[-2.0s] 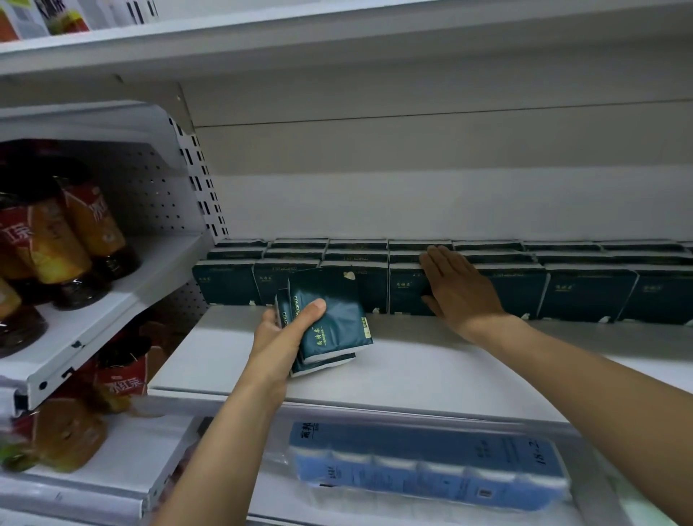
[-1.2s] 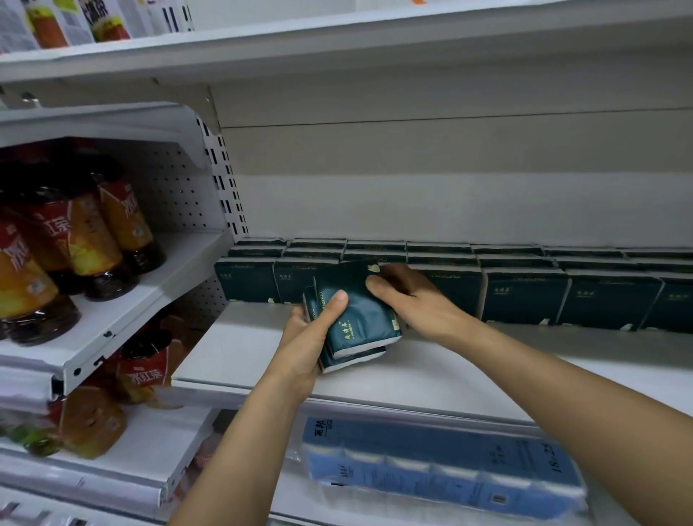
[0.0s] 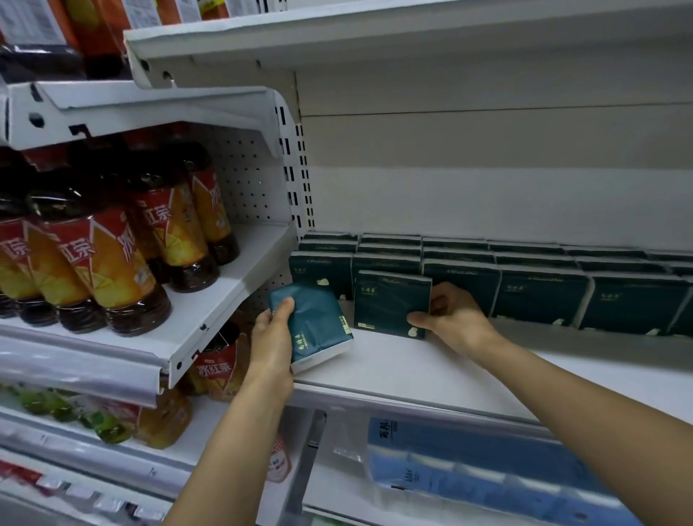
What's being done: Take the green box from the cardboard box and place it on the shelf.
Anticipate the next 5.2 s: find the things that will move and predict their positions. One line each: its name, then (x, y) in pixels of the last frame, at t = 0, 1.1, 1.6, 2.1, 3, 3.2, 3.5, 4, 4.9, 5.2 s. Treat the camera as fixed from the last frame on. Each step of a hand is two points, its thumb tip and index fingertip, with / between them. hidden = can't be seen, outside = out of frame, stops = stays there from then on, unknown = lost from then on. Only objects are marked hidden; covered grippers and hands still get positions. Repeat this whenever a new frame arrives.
green tissue pack: (314, 325) (306, 288) (327, 291) (315, 289) (320, 287) (310, 287) stops
left hand: (293, 295)/(291, 299) (302, 272)/(282, 251) (331, 291)/(336, 258) (331, 294)/(271, 250) (326, 271)/(301, 247) (403, 290)/(393, 273) (680, 412)/(680, 395) outside outside outside
right hand: (406, 318)/(418, 305) (408, 293)/(439, 280) (423, 304)/(425, 318) (412, 332)/(409, 297) (435, 330)/(428, 309) (505, 354)/(493, 340) outside outside outside outside

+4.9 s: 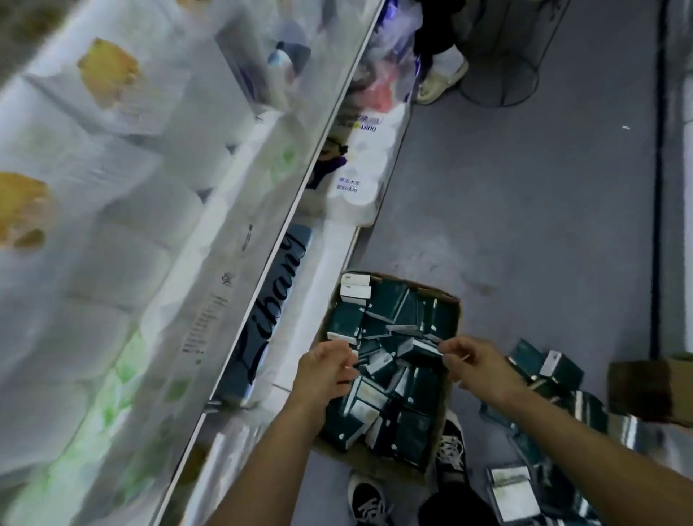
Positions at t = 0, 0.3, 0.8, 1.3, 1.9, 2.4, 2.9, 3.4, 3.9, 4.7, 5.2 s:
green tissue pack: (388, 300) (388, 300) (388, 297) (389, 302) (407, 322) (369, 477) hidden hidden hidden hidden hidden
green tissue pack: (355, 280) (355, 280) (364, 279) (366, 290) (359, 313) hidden hidden hidden hidden hidden hidden
green tissue pack: (355, 292) (355, 292) (362, 292) (365, 302) (362, 334) (284, 520) hidden hidden hidden hidden hidden
left hand: (348, 351)/(352, 350) (374, 314)/(361, 302) (352, 305)/(356, 275) (362, 307)/(361, 281) (365, 328)/(340, 327) outside/(265, 480) unknown
right hand: (450, 358)/(443, 358) (428, 322)/(426, 326) (393, 302)/(400, 303) (385, 298)/(393, 305) (412, 318)/(411, 319) (359, 469)/(363, 432) unknown

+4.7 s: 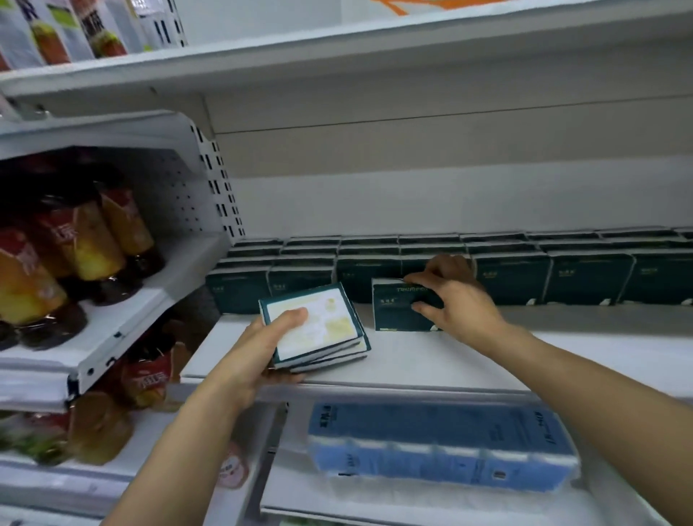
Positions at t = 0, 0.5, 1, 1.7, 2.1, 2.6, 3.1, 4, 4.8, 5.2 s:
green tissue pack: (406, 305) (366, 293) (363, 291) (369, 286) stops
green tissue pack: (330, 352) (316, 350) (340, 344) (448, 306) (489, 308) (472, 316) (441, 293) (435, 287) stops
green tissue pack: (311, 324) (304, 323) (313, 322) (361, 311) (376, 326) (379, 332) (377, 330) (415, 318) (508, 319) (508, 300)
left hand: (306, 313)/(303, 316) (288, 310)/(287, 314) (293, 315)/(304, 316) (364, 303)/(361, 298) (386, 314)/(377, 317) (392, 317)/(380, 315) (390, 305)/(361, 298) (397, 281)/(421, 301) (463, 300)/(454, 294) (466, 298)/(456, 287)
right hand: (414, 303)/(409, 276) (386, 297)/(378, 276) (388, 293)/(370, 264) (469, 302)/(470, 276) (513, 301)/(514, 285) (500, 325)/(495, 273) (467, 303)/(472, 266) (462, 325)/(450, 286) (556, 314)/(569, 299) (552, 304)/(572, 290)

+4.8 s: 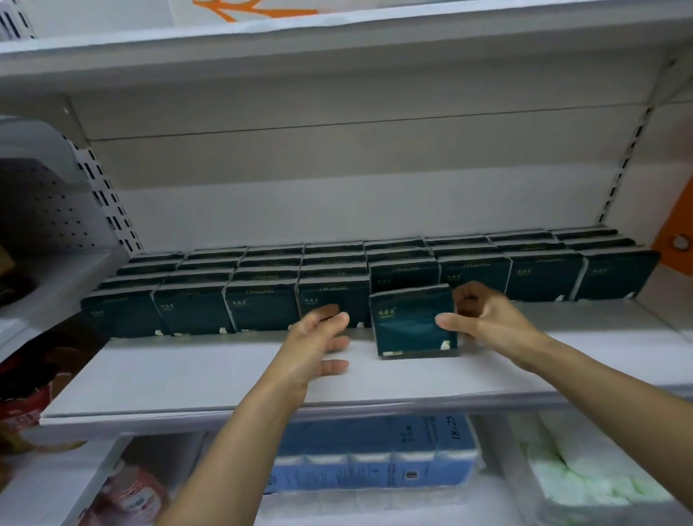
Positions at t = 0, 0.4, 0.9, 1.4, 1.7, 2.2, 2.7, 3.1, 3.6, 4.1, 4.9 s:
green tissue pack: (414, 322) (417, 303) (406, 300) (403, 293) stops
left hand: (346, 312)/(342, 305) (352, 309)/(347, 297) (350, 312)/(345, 300) (379, 329)/(383, 319) (496, 390)/(504, 384) outside outside outside outside outside outside
right hand: (433, 320)/(449, 304) (438, 309)/(455, 294) (428, 305)/(442, 295) (466, 316)/(468, 312) (568, 393)/(561, 399) outside outside outside outside outside outside

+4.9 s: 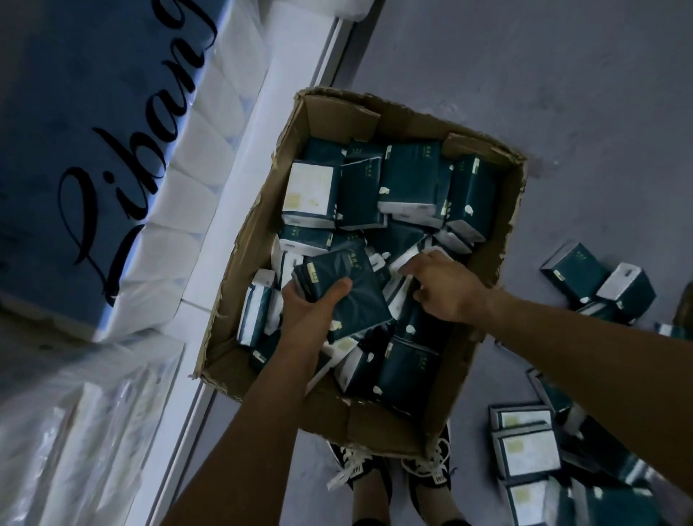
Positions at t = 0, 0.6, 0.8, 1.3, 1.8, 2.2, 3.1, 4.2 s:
green tissue pack: (422, 314) (414, 314) (406, 267) (470, 179) hidden hidden hidden hidden
green tissue pack: (343, 290) (326, 307) (285, 302) (233, 310) hidden hidden hidden hidden
left hand: (350, 281)/(313, 275) (332, 298)/(305, 288) (290, 291)/(262, 283) (203, 299)/(164, 290) unknown
right hand: (417, 290)/(401, 267) (434, 319)/(418, 285) (412, 274)/(417, 238) (538, 154)/(494, 154) unknown

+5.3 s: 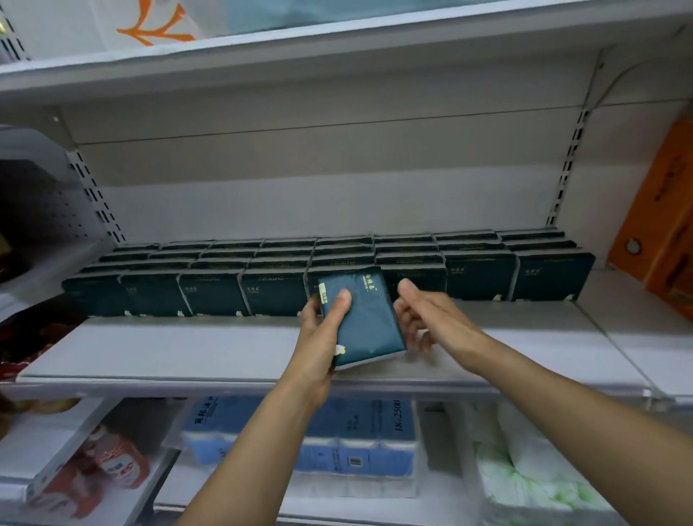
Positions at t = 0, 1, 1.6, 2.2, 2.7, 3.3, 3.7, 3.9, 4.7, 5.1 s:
green tissue pack: (362, 317) (469, 317) (468, 294) (499, 289) (482, 295) (475, 288) (496, 275) stops
green tissue pack: hidden (421, 331) (402, 331) (413, 331) (412, 330) (418, 328) (461, 328) (493, 335) (564, 288) (559, 287)
left hand: (352, 292)/(342, 289) (433, 311)/(434, 308) (401, 324)/(389, 317) (410, 324)/(401, 317) (408, 323)/(400, 315) (414, 321)/(407, 312) (443, 322)/(458, 301) (468, 311)/(465, 298) (486, 310)/(482, 289) (488, 305)/(483, 284)
right hand: (400, 283)/(392, 322) (479, 297)/(455, 298) (471, 283)/(462, 284) (494, 277)/(510, 266) (485, 310)/(480, 267) (476, 297)/(473, 254) (479, 270)/(474, 288) (505, 311)/(500, 307) (579, 292)/(584, 277) (566, 289)/(574, 275)

